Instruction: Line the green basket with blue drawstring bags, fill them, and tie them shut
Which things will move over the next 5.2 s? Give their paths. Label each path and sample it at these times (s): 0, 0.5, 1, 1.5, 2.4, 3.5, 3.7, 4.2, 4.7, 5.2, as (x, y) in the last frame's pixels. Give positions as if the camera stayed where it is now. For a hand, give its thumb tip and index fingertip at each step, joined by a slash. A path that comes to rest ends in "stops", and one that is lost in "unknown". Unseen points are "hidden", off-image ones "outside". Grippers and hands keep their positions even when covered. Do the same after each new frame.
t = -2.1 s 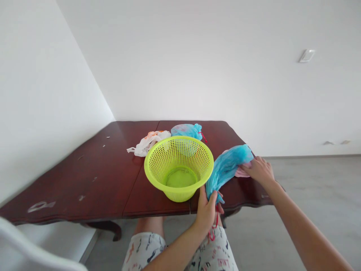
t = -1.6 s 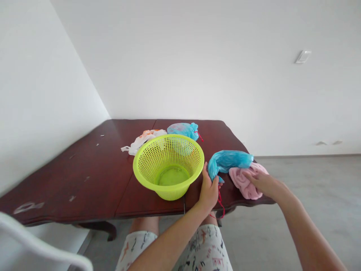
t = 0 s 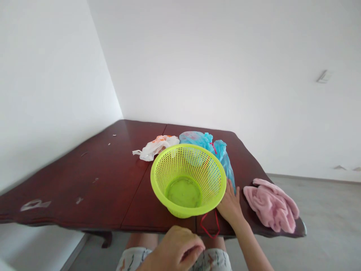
blue drawstring bag: (226, 166) (222, 149) stops
blue drawstring bag: (196, 140) (196, 140) (190, 138) (188, 138) (189, 140) (189, 135) (188, 135) (196, 141) (195, 140) (189, 138)
left hand: (199, 248)/(199, 251) (148, 212)/(150, 218) (142, 149)/(148, 158) (186, 134)/(186, 135) (185, 136)/(186, 127) (165, 117)/(164, 120) (160, 115)/(166, 121) (185, 143)/(179, 145) (187, 139)/(187, 138) (175, 120)/(173, 129)
right hand: (215, 194)/(218, 179) (206, 143)/(211, 140) (196, 131)/(195, 135) (188, 130)/(189, 135) (191, 133)/(191, 134) (213, 127)/(213, 131) (212, 125)/(213, 131) (204, 123)/(209, 128) (203, 132)/(202, 125) (208, 132)/(206, 130)

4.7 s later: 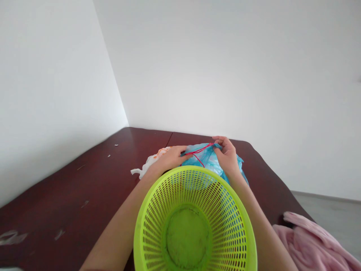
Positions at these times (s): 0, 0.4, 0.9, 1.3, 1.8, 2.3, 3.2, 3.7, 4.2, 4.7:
blue drawstring bag: (203, 157) (197, 154) (198, 154) (198, 150) (195, 152) (196, 153) (195, 156) (198, 155) (208, 156) (207, 156)
left hand: (193, 156)/(193, 155) (179, 134)/(177, 144) unknown
right hand: (214, 148)/(213, 139) (220, 148)/(217, 145) (219, 139)/(221, 146) (215, 143)/(218, 137) (210, 153)/(211, 154) (215, 150)/(220, 141) (195, 152)/(195, 156) (214, 140)/(222, 150) (215, 140)/(218, 150) (209, 145)/(213, 152)

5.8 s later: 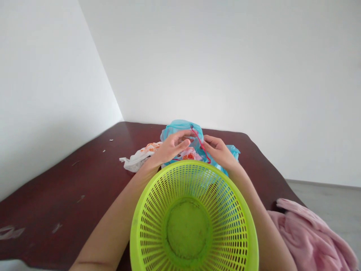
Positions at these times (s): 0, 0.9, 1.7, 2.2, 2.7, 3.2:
blue drawstring bag: (189, 141) (189, 146) (193, 147) (196, 150) (194, 143) (193, 142)
left hand: (191, 141)/(198, 137) (188, 129)/(183, 127) (190, 132)/(192, 135) (198, 142)/(191, 138) unknown
right hand: (198, 141)/(198, 148) (197, 141)/(200, 145) (206, 119)/(207, 131) (196, 132)/(208, 132) (216, 131)/(218, 128) (225, 122)/(225, 124)

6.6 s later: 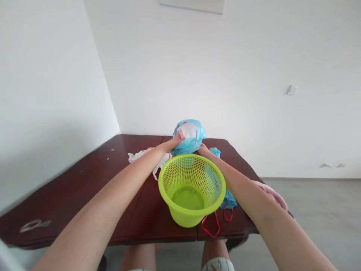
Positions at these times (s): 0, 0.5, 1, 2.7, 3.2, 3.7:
blue drawstring bag: hidden (195, 137) (200, 144) (241, 98) (256, 131) (256, 157)
filled white and orange plastic bag: hidden (178, 133) (152, 128) (167, 144) stops

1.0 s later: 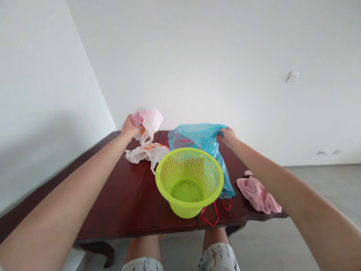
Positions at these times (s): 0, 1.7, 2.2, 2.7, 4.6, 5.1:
blue drawstring bag: (197, 137) (233, 85) (247, 119) (252, 147) (216, 161) (216, 161)
filled white and orange plastic bag: (147, 123) (160, 139) (160, 139) (160, 139) (163, 129) (170, 128)
left hand: (150, 128)/(138, 119) (268, 124)/(252, 115) (264, 182)/(259, 180) unknown
right hand: (216, 127)/(218, 127) outside/(279, 30) outside/(352, 53) (274, 101)/(282, 97) unknown

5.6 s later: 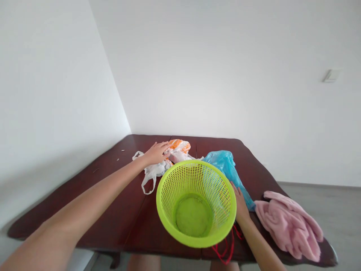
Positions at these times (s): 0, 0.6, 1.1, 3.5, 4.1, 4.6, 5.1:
blue drawstring bag: hidden hidden hidden hidden (236, 230) (228, 207) (242, 186)
pink fleece cloth: (290, 224) (290, 224) (287, 222) (285, 224) (313, 262) stops
left hand: (168, 154)/(172, 145) (140, 210)/(142, 199) (139, 210)/(139, 205) (143, 217)/(144, 216) (145, 217)/(147, 215) (145, 218)/(147, 217) (139, 154)/(151, 155)

